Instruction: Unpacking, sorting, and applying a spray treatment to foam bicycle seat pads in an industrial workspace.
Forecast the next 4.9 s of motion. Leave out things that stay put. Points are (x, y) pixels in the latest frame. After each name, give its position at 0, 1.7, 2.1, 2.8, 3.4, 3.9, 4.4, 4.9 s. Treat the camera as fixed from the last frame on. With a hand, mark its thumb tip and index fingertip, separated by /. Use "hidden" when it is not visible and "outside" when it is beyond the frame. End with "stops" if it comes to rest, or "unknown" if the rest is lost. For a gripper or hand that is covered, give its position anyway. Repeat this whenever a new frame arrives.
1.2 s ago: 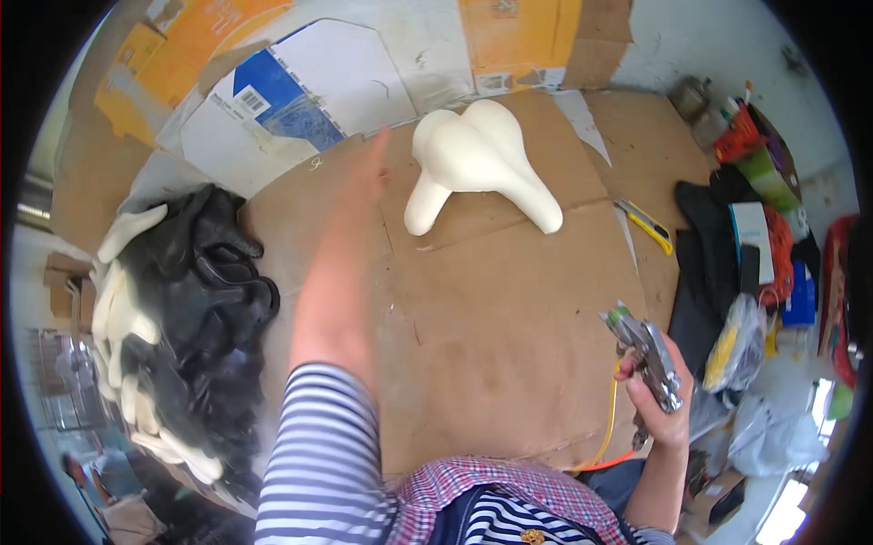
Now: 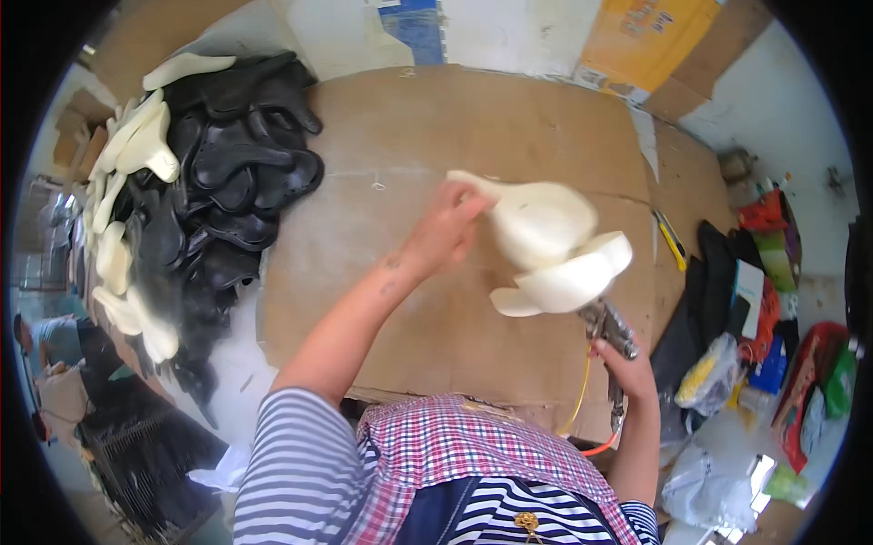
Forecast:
metal spray gun with hoses: (608, 328) (675, 459) (644, 492) (634, 429) (609, 325) stops
cream foam seat pad: (570, 281) (554, 389) (483, 196) (206, 217) hidden hidden hidden hidden
bunch of black saddle shells: (248, 177) (248, 177) (248, 177) (248, 177) (248, 177) (250, 177) (216, 247) (190, 285)
left hand: (469, 229)/(489, 198) (565, 346)/(560, 320) (449, 221)/(428, 197) (190, 263)/(190, 244) (228, 247)/(227, 256) (237, 234)/(241, 232) (195, 306)/(189, 300) (160, 357)/(147, 358)
right hand: (599, 344)/(602, 317) (660, 483)/(678, 440) (631, 517)/(649, 480) (624, 449)/(642, 415) (521, 261)/(543, 224) (310, 102)/(332, 92) (230, 202)/(255, 164) (224, 211)/(230, 205)

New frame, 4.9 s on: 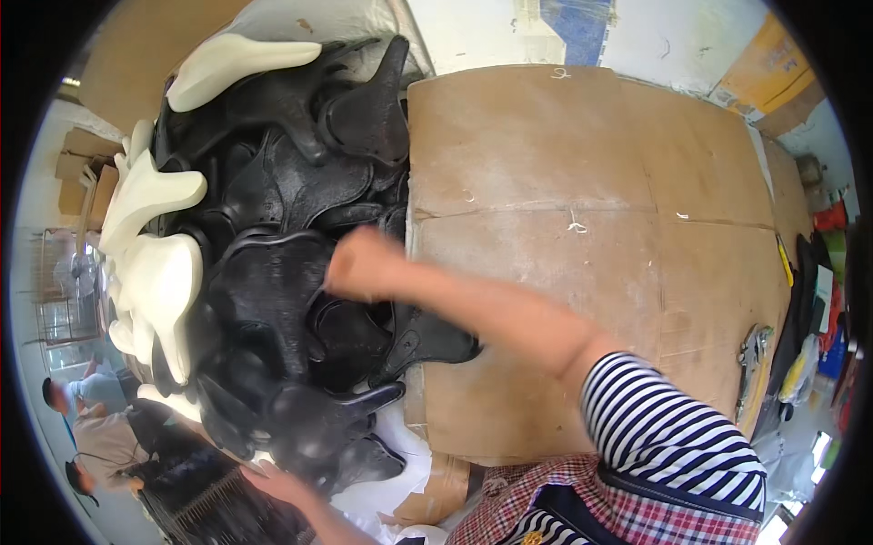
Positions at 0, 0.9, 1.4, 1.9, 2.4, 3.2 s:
cream foam seat pad: (232, 64) (232, 64) (342, 77) hidden hidden hidden
bunch of black saddle shells: (300, 368) (299, 369) (317, 372) (317, 372) hidden hidden
left hand: (264, 455)/(242, 455) (353, 455)/(350, 444) (435, 421)/(434, 398) (415, 401)/(414, 397) (615, 275)/(601, 260) (782, 334)/(784, 309)
right hand: (342, 259)/(345, 246) (341, 333)/(350, 311) (373, 110)/(370, 80) (226, 210)/(228, 180) (750, 407)/(752, 396) (703, 380)/(704, 375)

